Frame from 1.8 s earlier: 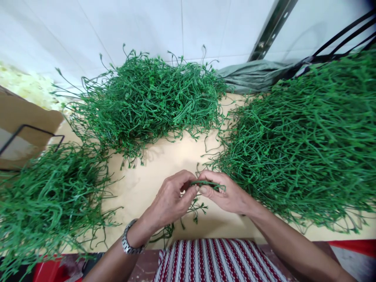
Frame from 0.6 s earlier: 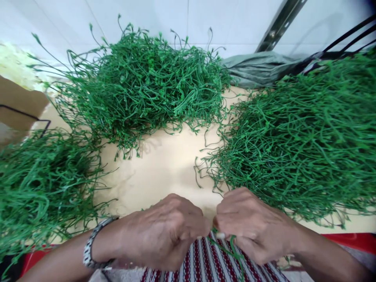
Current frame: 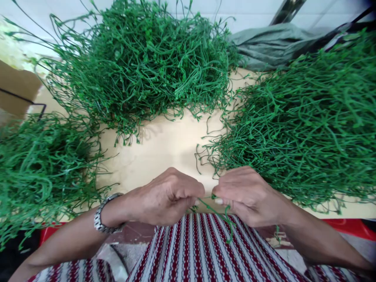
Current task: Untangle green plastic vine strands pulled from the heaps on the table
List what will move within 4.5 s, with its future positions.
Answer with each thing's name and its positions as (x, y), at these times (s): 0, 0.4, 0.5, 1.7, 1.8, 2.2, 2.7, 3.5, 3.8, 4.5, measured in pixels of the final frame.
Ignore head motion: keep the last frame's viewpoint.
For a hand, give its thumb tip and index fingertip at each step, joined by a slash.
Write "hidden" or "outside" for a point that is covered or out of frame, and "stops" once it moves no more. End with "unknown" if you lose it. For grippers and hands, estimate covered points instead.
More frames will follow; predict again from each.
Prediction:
green plastic vine strand: (210, 204) (203, 186) (202, 186) (196, 160) (198, 157) (187, 177) (192, 136) (196, 143) (196, 158) (198, 174)
left hand: (192, 198)/(188, 216) (191, 180)/(194, 192) (189, 180)/(191, 192) (192, 161)/(191, 166) (195, 158)/(194, 163) (179, 167)/(182, 177) (193, 141)/(191, 138) (201, 146)/(197, 147) (203, 161)/(197, 157) (196, 174)/(193, 181)
right hand: (228, 197)/(226, 209) (207, 185)/(207, 191) (206, 185)/(208, 191) (209, 163)/(200, 156) (199, 163)/(197, 161) (221, 165)/(222, 174) (210, 140)/(204, 142) (199, 154)/(200, 152) (200, 156)/(199, 158) (208, 172)/(205, 178)

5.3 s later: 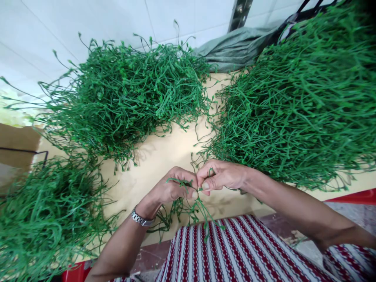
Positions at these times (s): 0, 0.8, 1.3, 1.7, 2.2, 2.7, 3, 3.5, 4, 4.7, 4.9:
green plastic vine strand: (197, 193) (194, 169) (197, 168) (195, 169) (201, 190) (192, 155) (190, 153) (192, 151) (183, 139) (188, 140) (183, 141)
left hand: (203, 197)/(192, 199) (192, 171)/(194, 166) (192, 173)/(194, 174) (195, 171)/(195, 171) (185, 189)/(193, 196) (189, 160)/(187, 162) (192, 157)/(190, 161) (188, 152)/(190, 155) (187, 138)/(178, 141) (190, 140)/(184, 142) (186, 140)/(179, 143)
right hand: (202, 191)/(205, 195) (195, 173)/(189, 169) (198, 171)/(195, 172) (195, 172)/(193, 171) (215, 181)/(210, 187) (206, 150)/(207, 155) (196, 152)/(195, 158) (187, 156)/(190, 160) (189, 152)/(186, 158) stops

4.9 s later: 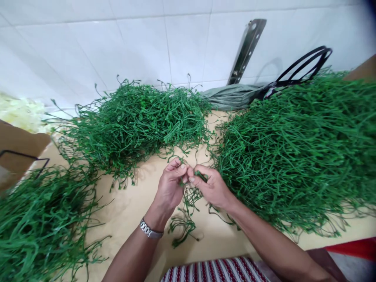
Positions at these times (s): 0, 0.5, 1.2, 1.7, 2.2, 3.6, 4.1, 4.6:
green plastic vine strand: (187, 167) (176, 151) (174, 150) hidden hidden hidden hidden hidden
branched green plastic vine strand: hidden hidden hidden (189, 180) (179, 175) (224, 221) (224, 229) (223, 231)
left hand: (190, 166)/(183, 168) (182, 155)/(175, 156) (179, 154)/(171, 154) (178, 174)/(175, 163) (181, 179)/(181, 180) (210, 195)/(207, 196) (208, 200)/(205, 204) (208, 199)/(207, 200)
right hand: (189, 176)/(189, 182) (222, 162)/(217, 159) (206, 174)/(204, 163) (194, 175)/(189, 178) (191, 183)/(185, 175) (210, 195)/(202, 196) unknown

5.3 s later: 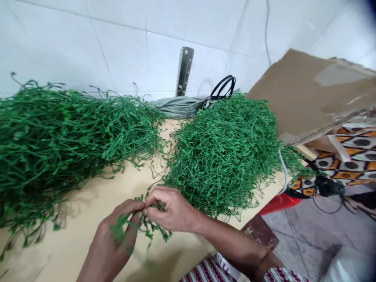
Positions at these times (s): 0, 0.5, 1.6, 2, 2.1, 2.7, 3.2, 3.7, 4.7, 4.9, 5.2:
branched green plastic vine strand: (128, 227) (141, 244) (149, 213) (154, 237) (156, 241) (153, 274) (153, 269) (150, 264) (153, 193) (153, 200) (151, 202)
left hand: (140, 213)/(146, 209) (126, 228)/(139, 228) (134, 230)/(138, 233) (128, 238)/(139, 239) (129, 240)/(140, 241) (139, 250)/(144, 262) (132, 247)/(142, 242) (124, 248)/(137, 248) (141, 212)/(142, 208) (141, 216)/(142, 211) (138, 213)/(140, 218)
right hand: (145, 212)/(145, 212) (155, 220)/(150, 226) (144, 229)/(143, 232) (141, 235)/(144, 236) (139, 240)/(146, 239) (147, 247)/(158, 250) (133, 240)/(139, 250) (145, 240)/(155, 248) (148, 216)/(142, 222) (149, 209)/(145, 215) (140, 219)/(147, 220)

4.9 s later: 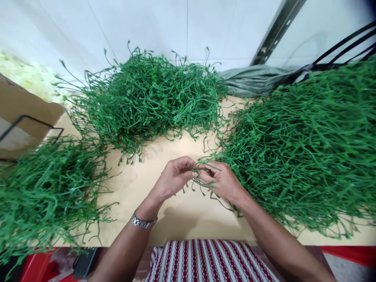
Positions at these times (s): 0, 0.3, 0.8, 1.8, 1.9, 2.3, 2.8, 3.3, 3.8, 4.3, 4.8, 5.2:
branched green plastic vine strand: (207, 166) (205, 167) (217, 182) (219, 214) (219, 212) (211, 173) (219, 189) (216, 189) (211, 178) (215, 178) (224, 177) (219, 155)
left hand: (196, 174)/(198, 170) (193, 171)/(194, 175) (191, 178)/(196, 183) (212, 193)/(208, 203) (214, 192)/(212, 199) (204, 169)/(204, 170) (203, 167)/(207, 173) (205, 173)/(211, 179) (209, 162)/(203, 162) (211, 170)/(200, 177) (206, 163)/(201, 166) (203, 150)/(203, 147)
right hand: (201, 172)/(197, 175) (194, 176)/(198, 180) (202, 180)/(204, 187) (208, 194)/(217, 204) (212, 191)/(216, 202) (237, 170)/(233, 183) (211, 164)/(210, 174) (205, 174)/(210, 181) (208, 164)/(209, 171) (207, 167)/(212, 175) (216, 169)/(216, 177) (229, 146)/(225, 156)

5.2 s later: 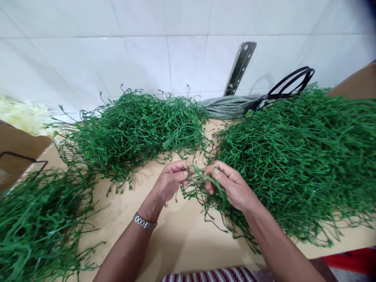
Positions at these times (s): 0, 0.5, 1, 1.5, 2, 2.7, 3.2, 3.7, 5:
branched green plastic vine strand: (206, 178) (214, 170) (197, 166) (194, 169) (196, 168) (203, 162) (199, 165) (197, 176) (199, 167)
left hand: (191, 175)/(191, 171) (188, 170)/(189, 168) (193, 170)/(190, 168) (194, 170)/(189, 168) (197, 168)/(191, 167) (201, 173)/(196, 170) (201, 166)/(197, 167) (201, 168)/(197, 168) (203, 165)/(199, 164)
right hand: (213, 169)/(212, 178) (268, 150)/(269, 152) (198, 182)/(191, 175) (195, 180)/(193, 181) (194, 180)/(194, 180) (200, 182)/(204, 189) (199, 177)/(197, 182) (199, 194)/(203, 203) (200, 179)/(202, 187)

